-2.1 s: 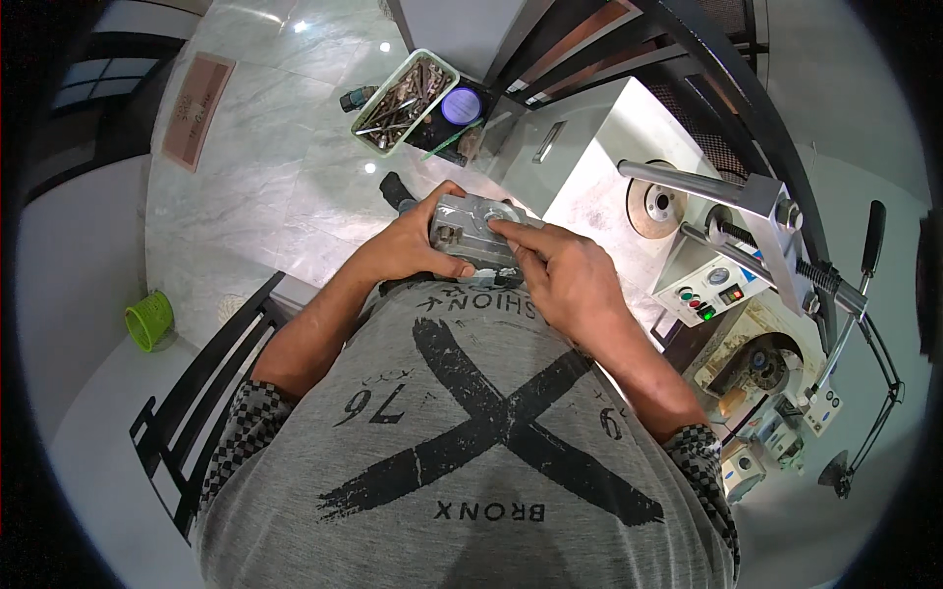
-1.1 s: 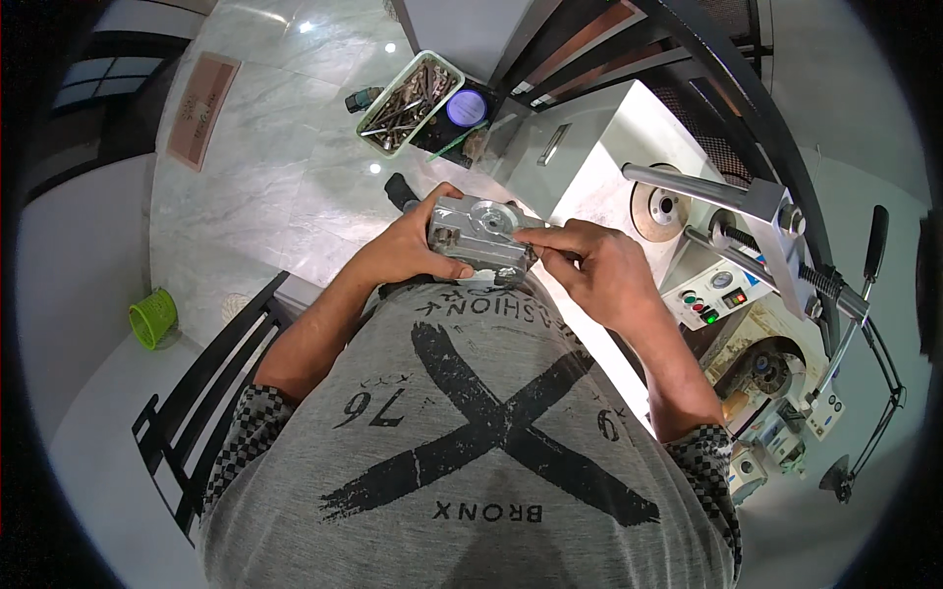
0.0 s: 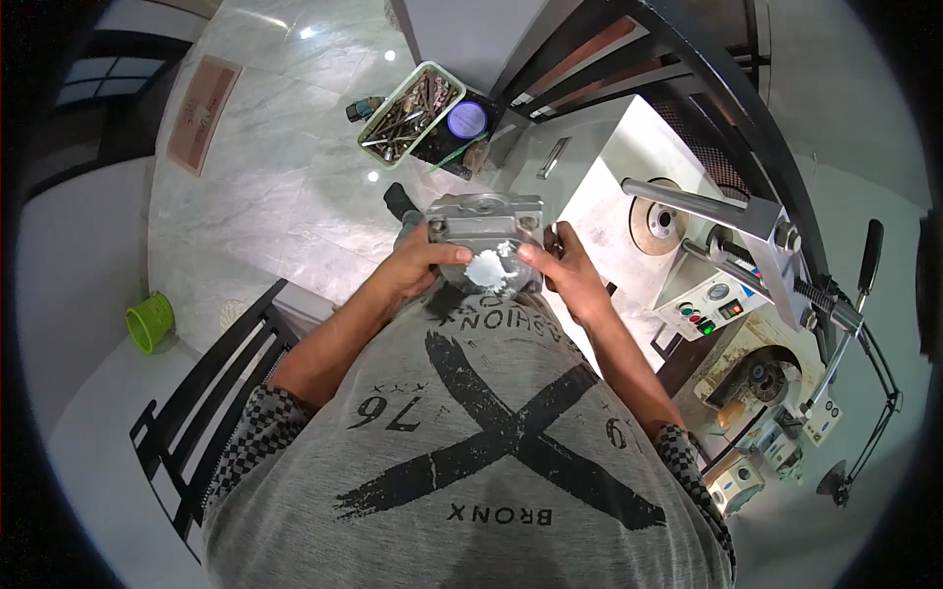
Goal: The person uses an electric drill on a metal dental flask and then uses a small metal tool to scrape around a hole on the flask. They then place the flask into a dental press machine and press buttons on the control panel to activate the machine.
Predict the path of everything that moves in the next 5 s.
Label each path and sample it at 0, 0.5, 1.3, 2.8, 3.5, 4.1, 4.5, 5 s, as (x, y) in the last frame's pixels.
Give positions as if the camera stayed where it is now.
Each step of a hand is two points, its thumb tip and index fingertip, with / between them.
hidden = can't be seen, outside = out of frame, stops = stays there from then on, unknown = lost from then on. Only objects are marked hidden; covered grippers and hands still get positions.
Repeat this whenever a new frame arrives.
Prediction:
metal dental flask: (485, 241) (503, 253) (498, 261) (251, 255) (354, 186) (541, 341) (536, 310) (556, 255)
small metal scraping tool: (556, 236) (601, 244) (590, 254) (454, 151) hidden hidden hidden hidden
left hand: (464, 250)/(478, 212) (456, 210)/(489, 202) (480, 215)/(493, 221) (258, 268)/(226, 258) (313, 188)/(352, 172) (407, 313)/(423, 297) (531, 359)/(559, 261) (533, 296)/(578, 219)
right hand: (515, 249)/(535, 235) (508, 299)/(563, 259) (503, 304)/(561, 264) (439, 156)/(447, 161) (415, 231)/(416, 191) (521, 382)/(585, 305) (518, 344)/(577, 249) (532, 294)/(604, 207)

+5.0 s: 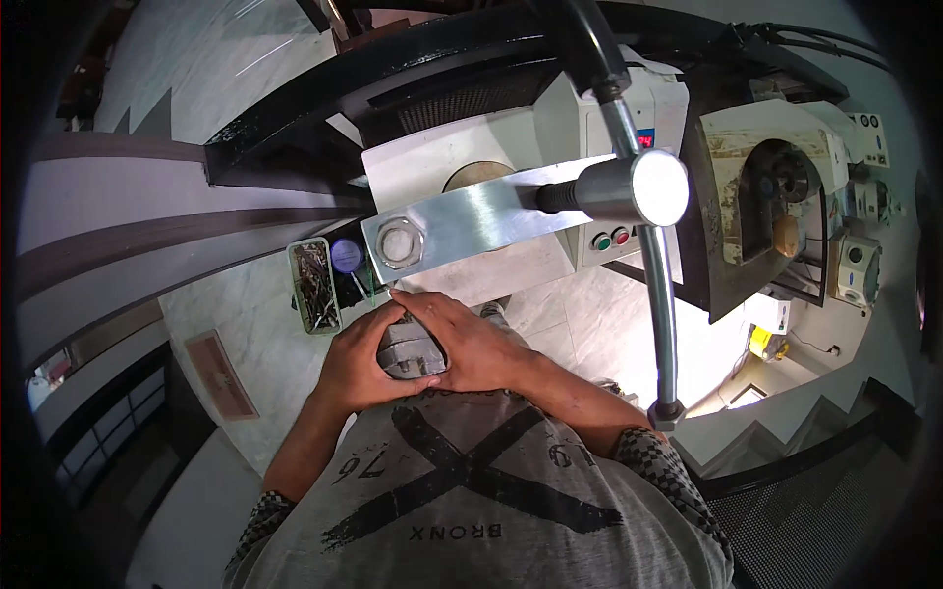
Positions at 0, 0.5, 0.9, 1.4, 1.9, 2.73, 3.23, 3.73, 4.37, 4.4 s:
metal dental flask: (410, 348) (421, 346) (442, 333) (415, 308) (349, 200) (389, 148) (416, 153) (392, 161) (377, 148) (377, 148)
left hand: (430, 382)/(403, 307) (449, 379)/(420, 310) (463, 378)/(437, 312) (437, 346)/(396, 280) (354, 230)/(334, 167) (421, 168)/(397, 118) (438, 180)/(412, 117) (384, 175)/(356, 125) (256, 260)/(226, 227) (261, 252)/(223, 213)
right hand: (428, 381)/(398, 289) (447, 380)/(420, 301) (477, 379)/(473, 305) (507, 352)/(510, 316) (533, 363)/(543, 339) (525, 364)/(540, 338) (520, 370)/(536, 347) (526, 366)/(535, 353) (569, 305)/(571, 296) (580, 294)/(581, 288)

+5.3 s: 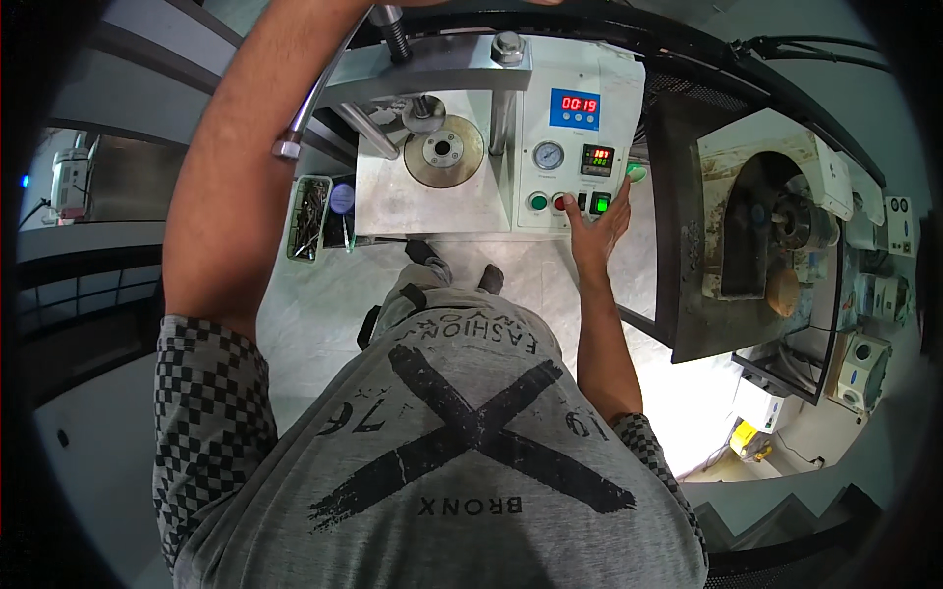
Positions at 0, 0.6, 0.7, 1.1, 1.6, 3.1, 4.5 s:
right hand: (562, 199)/(630, 179) (575, 193)/(634, 182) (599, 193)/(625, 183) (635, 204)/(615, 197) (629, 204)/(609, 202) (621, 210)/(605, 200) (617, 212)/(607, 197)

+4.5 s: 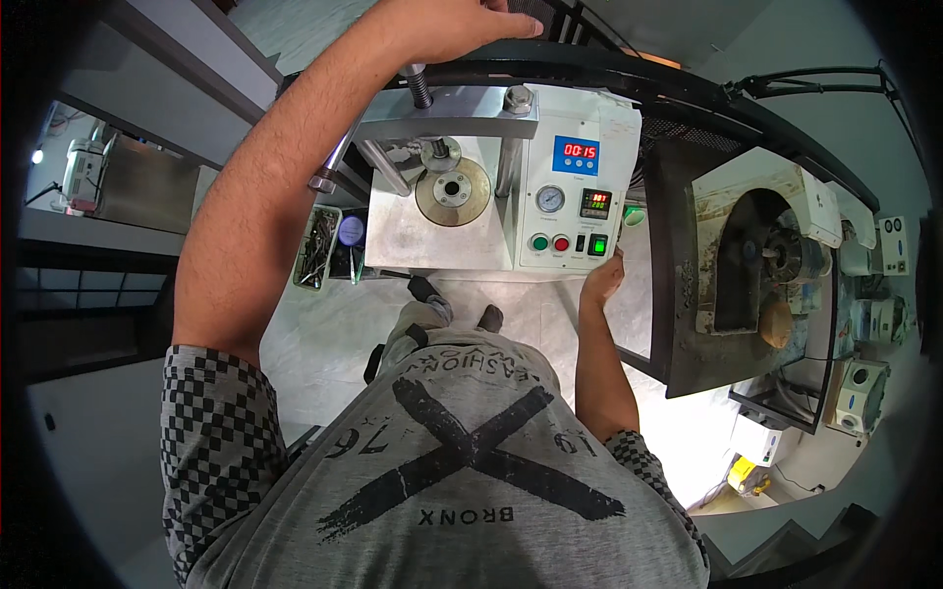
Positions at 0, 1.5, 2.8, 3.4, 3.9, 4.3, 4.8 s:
left hand: (533, 27)/(480, 25) (540, 28)/(492, 22) (533, 25)/(500, 8) (537, 45)/(507, 19) (532, 40)/(502, 15) (535, 37)/(503, 18) (535, 35)/(500, 23)
right hand: (615, 253)/(605, 239) (579, 236)/(626, 228) (580, 216)/(622, 209) (588, 231)/(630, 233) stops

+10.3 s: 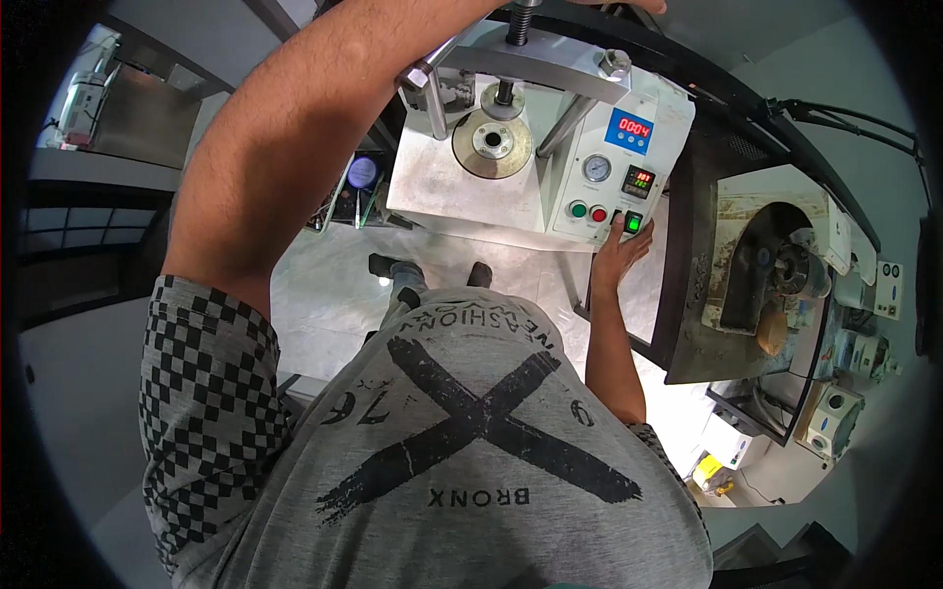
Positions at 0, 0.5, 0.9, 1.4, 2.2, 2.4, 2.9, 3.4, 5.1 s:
left hand: (652, 9)/outside (638, 2)/outside outside stops

